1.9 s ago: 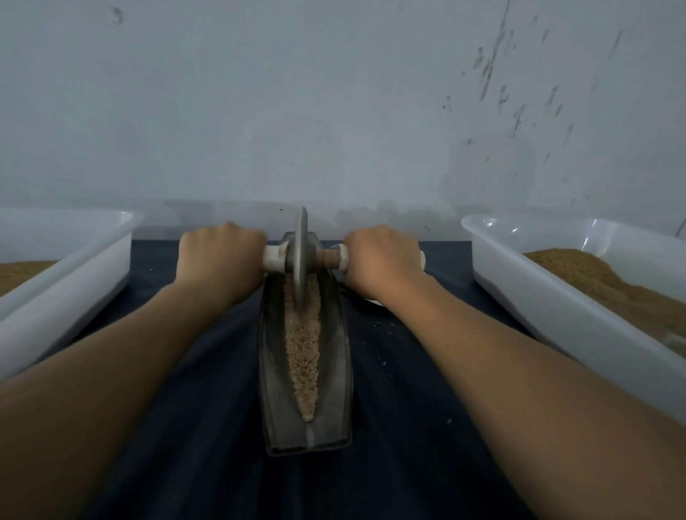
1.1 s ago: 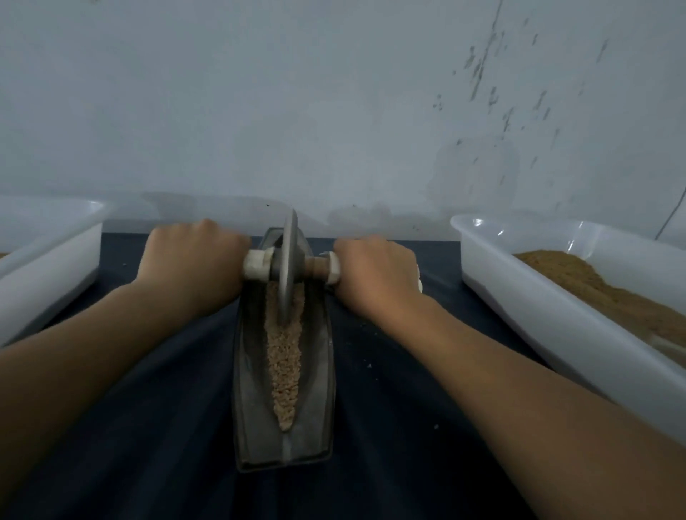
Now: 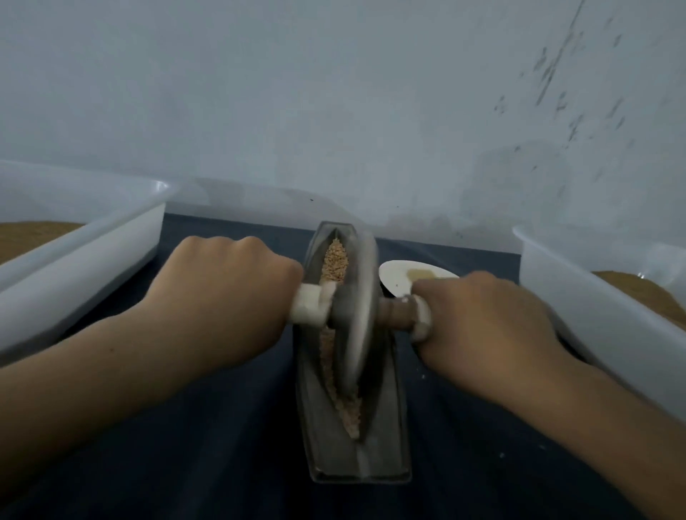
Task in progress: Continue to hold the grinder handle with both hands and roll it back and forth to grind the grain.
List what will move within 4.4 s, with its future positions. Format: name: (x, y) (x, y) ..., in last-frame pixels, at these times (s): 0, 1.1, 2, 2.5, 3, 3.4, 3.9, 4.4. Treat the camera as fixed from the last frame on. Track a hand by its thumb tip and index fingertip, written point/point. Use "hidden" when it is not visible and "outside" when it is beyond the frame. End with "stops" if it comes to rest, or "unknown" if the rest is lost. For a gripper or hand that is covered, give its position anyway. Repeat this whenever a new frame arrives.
metal grinding wheel with wrapped wooden handles: (359, 310) (337, 275) (366, 326) (347, 277) (344, 265) (360, 326) (346, 288) (345, 262)
left hand: (258, 304)/(260, 292) (275, 271)/(271, 268) (248, 333)/(247, 308) (285, 262)/(283, 260) (281, 259)/(280, 259) (239, 339)/(248, 312) (281, 278)/(279, 271) (285, 249)/(283, 249)
right hand: (425, 322)/(437, 311) (401, 286)/(404, 282) (462, 357)/(472, 334) (406, 289)/(415, 282) (395, 270)/(407, 268) (464, 360)/(469, 335) (420, 307)/(425, 297) (395, 264)/(406, 269)

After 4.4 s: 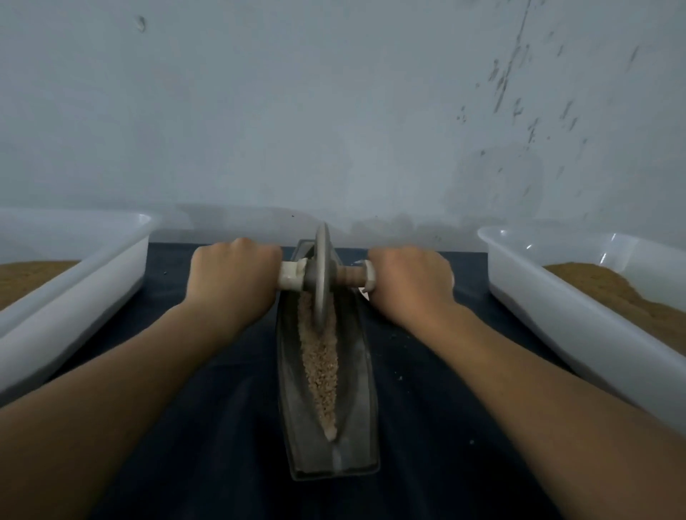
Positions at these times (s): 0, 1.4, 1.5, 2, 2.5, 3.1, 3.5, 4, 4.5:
metal grinding wheel with wrapped wooden handles: (323, 276) (324, 278) (326, 272) (325, 321) (331, 335) (318, 300) (330, 309) (344, 341) (323, 288)
left hand: (265, 269)/(263, 269) (259, 273)/(259, 276) (263, 262)/(265, 265) (241, 338)/(239, 324) (238, 347)/(232, 330) (257, 307)/(248, 300) (245, 325)/(242, 313) (231, 361)/(223, 340) (261, 280)/(259, 279)
right hand: (369, 274)/(380, 277) (367, 279)/(377, 280) (365, 272)/(374, 278) (399, 319)/(396, 308) (411, 336)/(410, 316) (384, 298)/(382, 291) (399, 316)/(396, 304) (430, 366)/(422, 338) (383, 287)/(380, 282)

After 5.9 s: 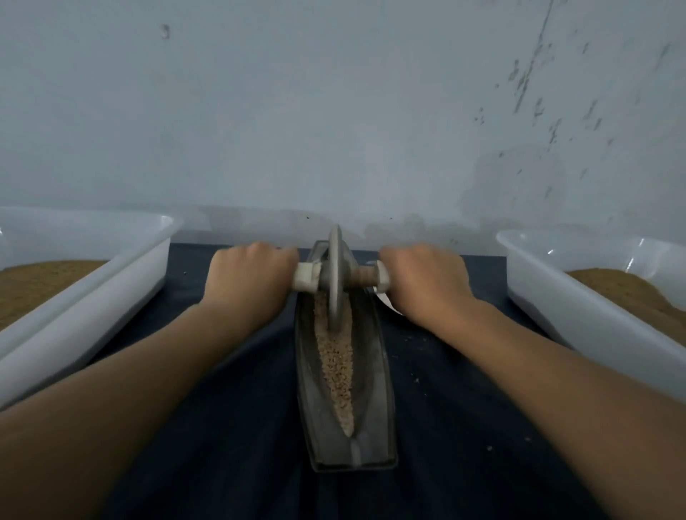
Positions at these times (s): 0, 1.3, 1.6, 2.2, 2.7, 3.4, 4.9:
metal grinding wheel with wrapped wooden handles: (336, 277) (335, 268) (351, 335) (332, 299) (339, 262) (333, 272) (334, 275)
left hand: (280, 269)/(279, 268) (280, 266)/(280, 264) (241, 344)/(245, 331) (269, 303)/(265, 297) (287, 260)/(284, 254) (280, 273)/(277, 274) (281, 275)/(279, 270)
right hand: (396, 275)/(392, 272) (395, 269)/(390, 267) (447, 359)/(442, 335) (407, 303)/(406, 293) (394, 267)/(392, 268) (395, 276)/(394, 271) (400, 278)/(397, 272)

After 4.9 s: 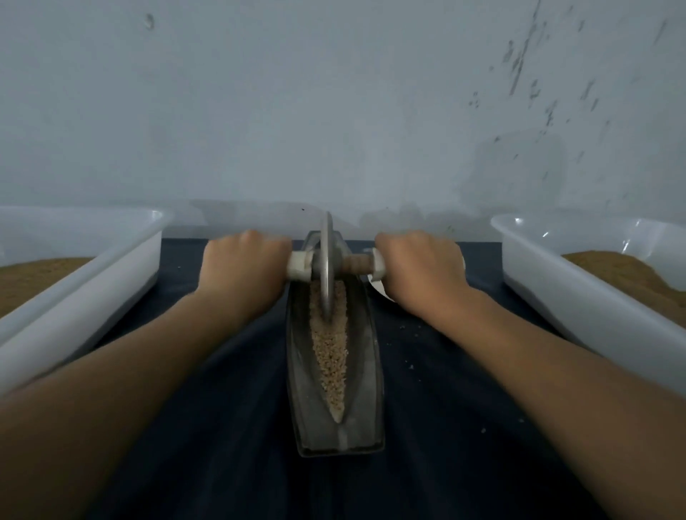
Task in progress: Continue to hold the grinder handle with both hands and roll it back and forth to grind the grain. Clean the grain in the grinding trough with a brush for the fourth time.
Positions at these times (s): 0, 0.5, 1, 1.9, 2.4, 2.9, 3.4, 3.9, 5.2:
metal grinding wheel with wrapped wooden handles: (327, 265) (325, 287) (321, 264) (228, 211) (200, 204) (199, 210) (199, 209) (216, 210) (223, 210)
small orange-handled brush: hidden hidden hidden (432, 301) (415, 267) (363, 207) (347, 234) (339, 250) (345, 249)
left hand: (274, 266)/(271, 261) (267, 290)/(261, 291) (269, 272)/(260, 276) (240, 263)/(236, 269) (232, 247)/(225, 255) (232, 248)/(225, 259) (231, 251)/(226, 263) (241, 253)/(236, 263) (247, 251)/(239, 262)
right hand: (394, 266)/(391, 260) (397, 284)/(400, 277) (389, 260)/(385, 256) (423, 299)/(442, 294) (419, 264)/(434, 265) (366, 195)/(366, 200) (346, 229)/(346, 230) (332, 247)/(334, 251) (350, 227)/(352, 242)

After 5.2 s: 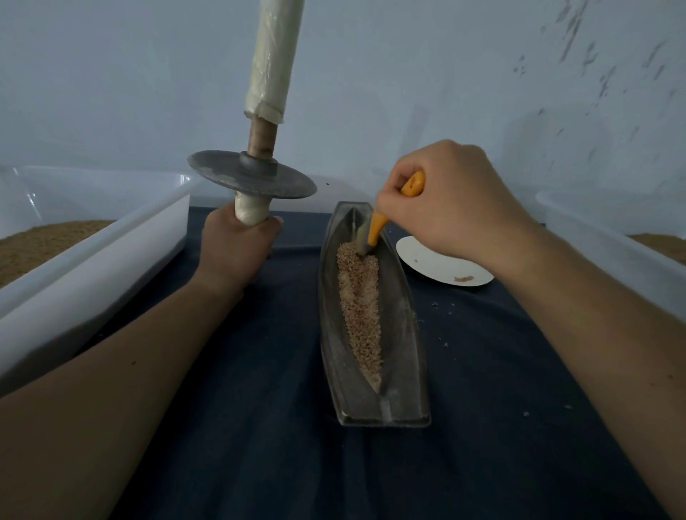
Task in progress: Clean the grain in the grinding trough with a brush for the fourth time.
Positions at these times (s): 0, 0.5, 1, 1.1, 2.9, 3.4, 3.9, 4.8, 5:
small orange-handled brush: (381, 218) (370, 230) (366, 225) (369, 221) hidden hidden (348, 261) (343, 254) (344, 253)
right hand: (389, 193)/(390, 209) (372, 216)/(370, 228) (356, 214)/(358, 226) (365, 204)/(367, 224) unknown

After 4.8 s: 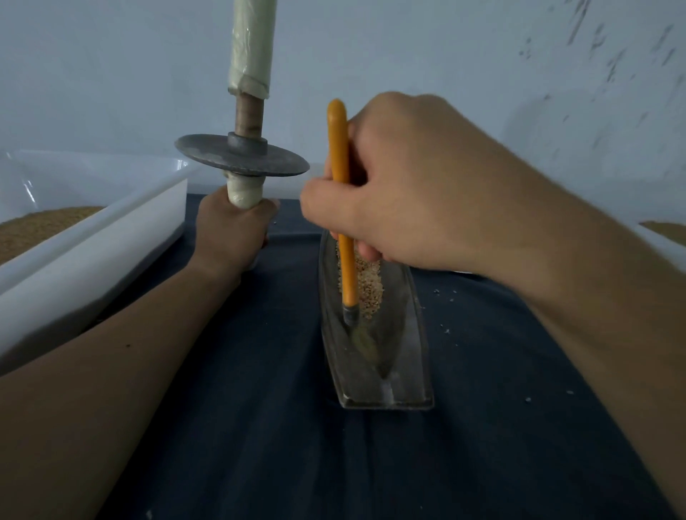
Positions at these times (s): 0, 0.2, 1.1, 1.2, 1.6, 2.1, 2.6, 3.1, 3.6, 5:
small orange-handled brush: (345, 236) (345, 235) (368, 211) (376, 210) (367, 207) (372, 207) (379, 207) (393, 194) (368, 200) (470, 251)
right hand: (305, 186)/(350, 210) (317, 186)/(361, 212) (362, 180)/(375, 209) (369, 173)/(385, 202) (361, 180)/(375, 207) (363, 184)/(373, 209) (372, 182)/(386, 207) (389, 160)/(404, 189) (360, 162)/(374, 194) (473, 260)/(452, 234)

